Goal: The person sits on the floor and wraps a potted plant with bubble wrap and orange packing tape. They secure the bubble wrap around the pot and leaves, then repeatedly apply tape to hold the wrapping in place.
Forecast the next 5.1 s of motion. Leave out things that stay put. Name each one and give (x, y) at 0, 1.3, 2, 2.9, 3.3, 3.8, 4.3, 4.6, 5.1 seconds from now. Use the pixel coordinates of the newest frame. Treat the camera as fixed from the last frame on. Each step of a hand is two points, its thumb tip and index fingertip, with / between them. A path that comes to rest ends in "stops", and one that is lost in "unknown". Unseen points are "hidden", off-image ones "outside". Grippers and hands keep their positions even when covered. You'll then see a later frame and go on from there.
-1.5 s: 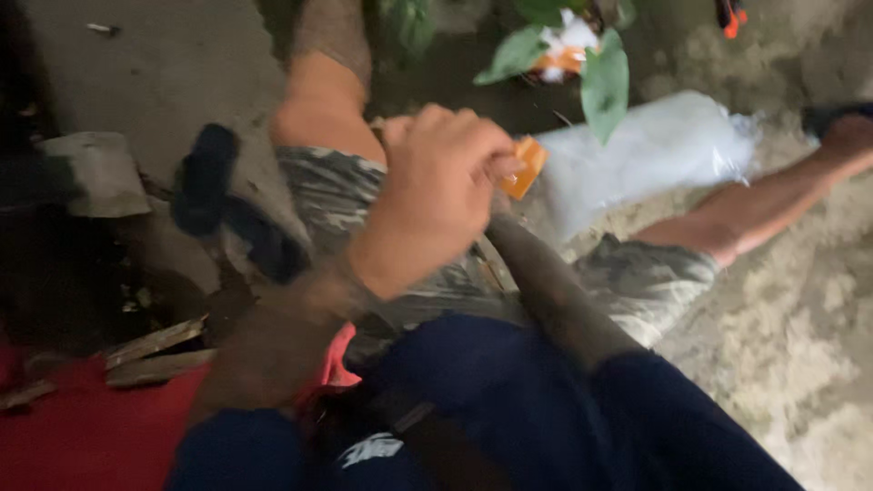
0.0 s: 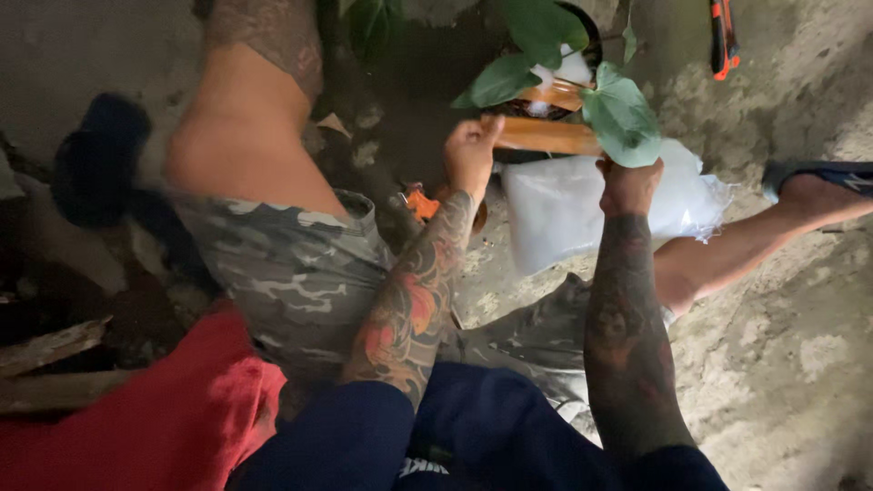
potted plant with white padding: (552, 61) (552, 61) (552, 61) (552, 61) (556, 65) (559, 61) (557, 78) (559, 91) (555, 82)
strip of orange tape: (548, 135) (533, 116) (538, 117) (543, 112) (546, 110) hidden hidden hidden hidden
left hand: (502, 110)/(492, 123) (480, 97)/(474, 93) (477, 91)/(477, 86) (496, 76)/(485, 48) (494, 66)/(497, 47) (522, 0)/outside (519, 35)/(533, 11) (496, 63)/(498, 58) (510, 22)/(511, 14)
right hand: (622, 136)/(622, 134) (604, 132)/(614, 120) (588, 118)/(596, 107) (573, 110)/(576, 98) (592, 112)/(591, 98) (571, 122)/(560, 116) (581, 125)/(563, 109) (617, 120)/(604, 77) (610, 108)/(609, 76)

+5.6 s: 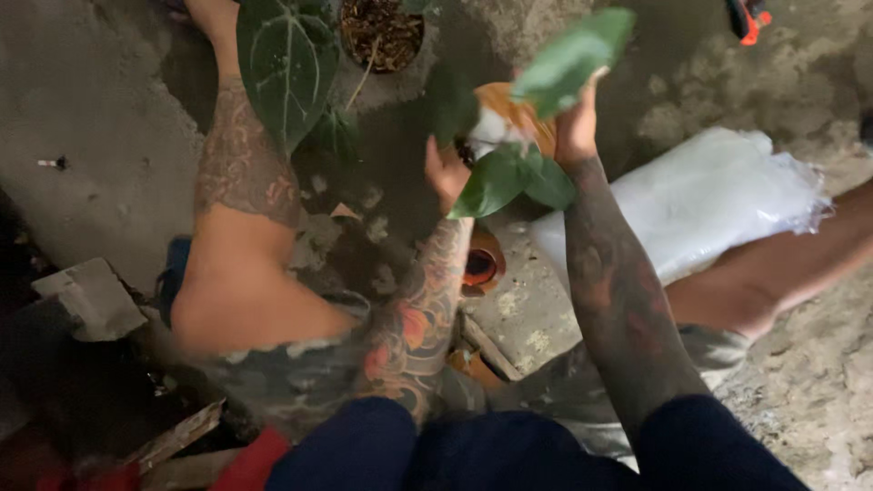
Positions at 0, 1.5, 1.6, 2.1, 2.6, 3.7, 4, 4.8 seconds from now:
potted plant with white padding: (505, 134) (512, 182) stops
orange tape dispenser: (480, 263) (555, 421) (557, 434) (523, 427) (541, 469) (465, 292) (474, 309) (481, 299)
strip of orange tape: hidden hidden hidden hidden (415, 372) outside outside (505, 307)
left hand: (435, 132)/(448, 115) (470, 369)/(492, 356) (496, 403)/(513, 394) (485, 413)/(489, 400) (340, 331)/(331, 320) outside outside (443, 311)/(430, 305)
right hand: (598, 71)/(542, 59) outside/(556, 416) outside/(555, 429) outside/(541, 431) outside (417, 322)/(429, 314) (428, 323)/(407, 307) (580, 306)/(584, 295)

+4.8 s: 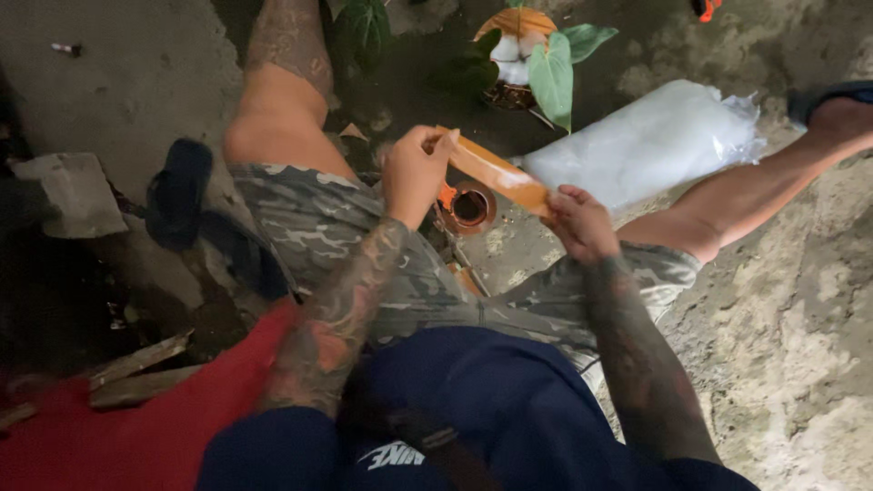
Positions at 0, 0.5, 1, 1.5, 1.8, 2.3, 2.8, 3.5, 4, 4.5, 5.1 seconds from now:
strip of orange tape: (499, 175) (517, 136) (508, 81) (510, 76) (521, 80) (524, 75) (515, 65) (503, 72) (467, 70) (500, 64) (517, 80)
left hand: (454, 133)/(440, 141) (478, 108)/(455, 133) (465, 69)/(457, 70) (461, 66)/(442, 51) (467, 82)/(451, 59) (448, 77)/(447, 67) (455, 62)/(452, 56) (452, 76)/(453, 64) (421, 93)/(403, 80) (457, 92)/(452, 55) (450, 134)/(429, 118)
right hand: (559, 200)/(563, 193) (570, 126)/(578, 117) (589, 89)/(602, 86) (588, 80)/(601, 81) (588, 81)/(602, 82) (584, 82)/(595, 81) (578, 82)/(591, 83) (569, 83)/(581, 79) (539, 82)/(550, 80) (571, 89)/(527, 75) (439, 219)/(464, 200)

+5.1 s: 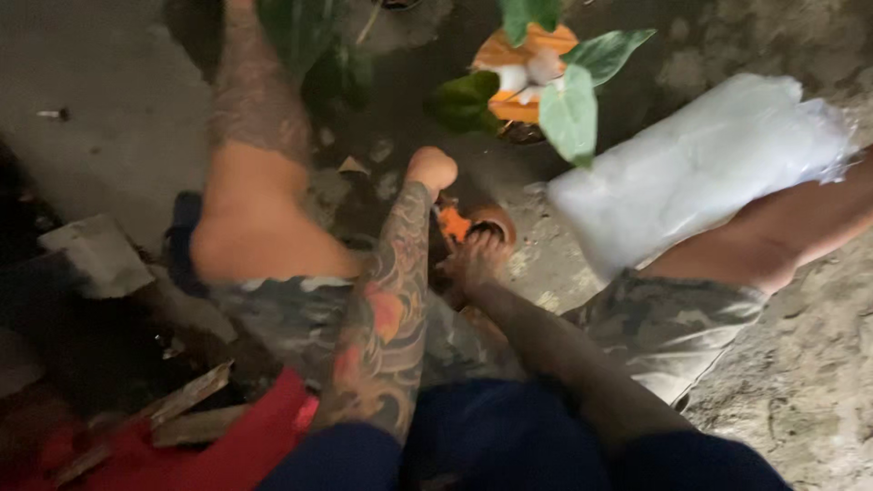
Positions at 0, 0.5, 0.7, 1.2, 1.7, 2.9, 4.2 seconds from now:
orange tape dispenser: (477, 229) (481, 284) (548, 366) (541, 406) (535, 369) (497, 276) (493, 234)
strip of orange tape: hidden hidden hidden hidden hidden (471, 301) (516, 184)
left hand: (454, 162)/(431, 143) (390, 309)/(401, 249) (477, 402)/(496, 339) (523, 436)/(538, 358) (497, 350)/(504, 346) (472, 329)/(473, 326) (477, 155)/(469, 164)
right hand: (454, 244)/(479, 221) (490, 322)/(482, 282) (530, 403)/(541, 353) (535, 442)/(547, 396) (526, 413)/(549, 364) (481, 258)/(492, 265) (571, 181)/(568, 183)

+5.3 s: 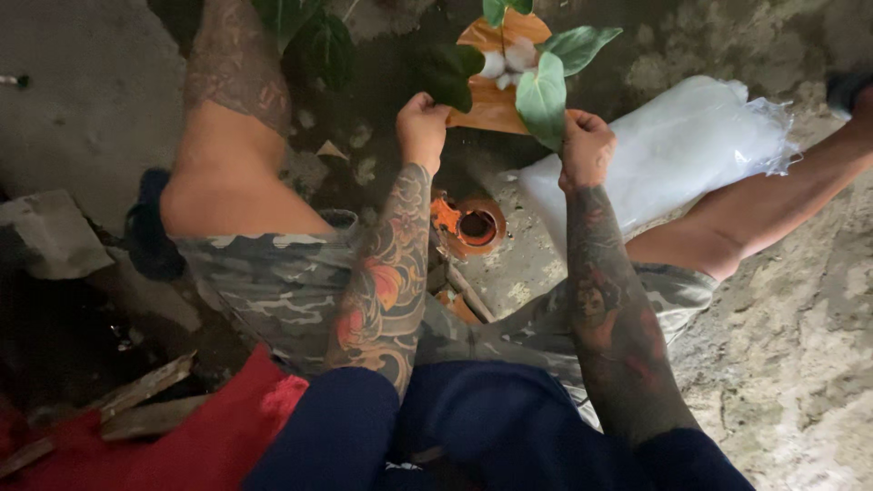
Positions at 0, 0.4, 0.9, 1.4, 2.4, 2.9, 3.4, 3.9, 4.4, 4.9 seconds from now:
potted plant with white padding: (506, 65) (506, 65) (504, 71) (506, 62) (497, 67) (483, 67) (487, 62) (502, 71) (495, 80) (495, 80)
orange tape dispenser: (469, 225) (469, 225) (469, 225) (469, 225) (469, 225) (469, 225) (465, 219) (470, 211) (532, 297) (489, 293)
left hand: (448, 96)/(445, 102) (447, 101)/(448, 95) (449, 103)/(432, 83) (488, 87)/(443, 84) (474, 84)/(468, 73) (516, 173)/(505, 169) (428, 108)/(425, 90) (476, 93)/(480, 90) (510, 236)/(503, 249) (460, 241)/(453, 244)
right hand: (564, 111)/(564, 112) (559, 123)/(562, 117) (556, 107)/(559, 96) (575, 88)/(569, 75) (581, 88)/(545, 74) outside (447, 243)/(458, 228) (467, 226)/(476, 208) (512, 339)/(524, 298) (478, 344)/(493, 314)

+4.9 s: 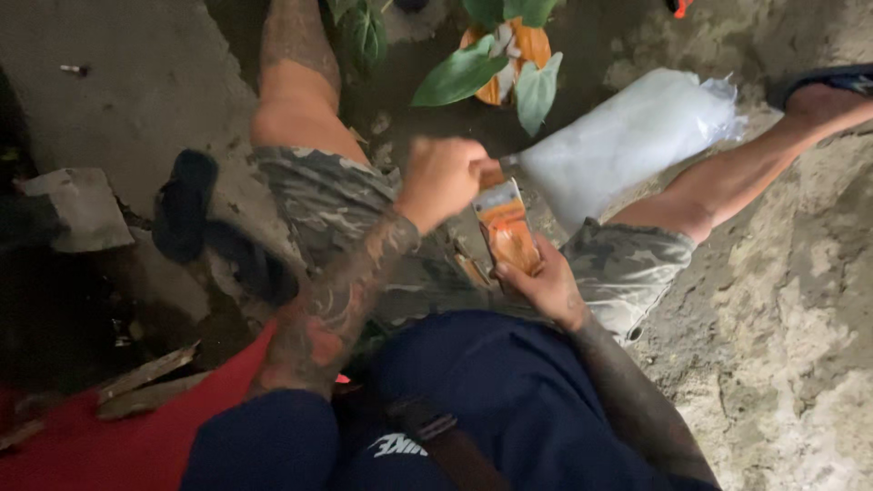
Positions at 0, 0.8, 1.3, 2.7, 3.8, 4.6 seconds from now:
orange tape dispenser: (507, 229) (483, 232) hidden (480, 196) stops
strip of orange tape: (491, 175) (462, 159) (513, 192) (515, 93) (514, 92) (522, 91)
left hand: (487, 164)/(480, 170) (488, 190)/(482, 184) (518, 161)/(506, 161) (482, 82)/(471, 72) (490, 89)/(480, 85) (481, 83)/(443, 58)
right hand: (500, 267)/(511, 247) (468, 198)/(470, 206) (501, 156)/(458, 139) (544, 86)/(577, 83) (534, 70)/(570, 62) (547, 84)/(554, 81)

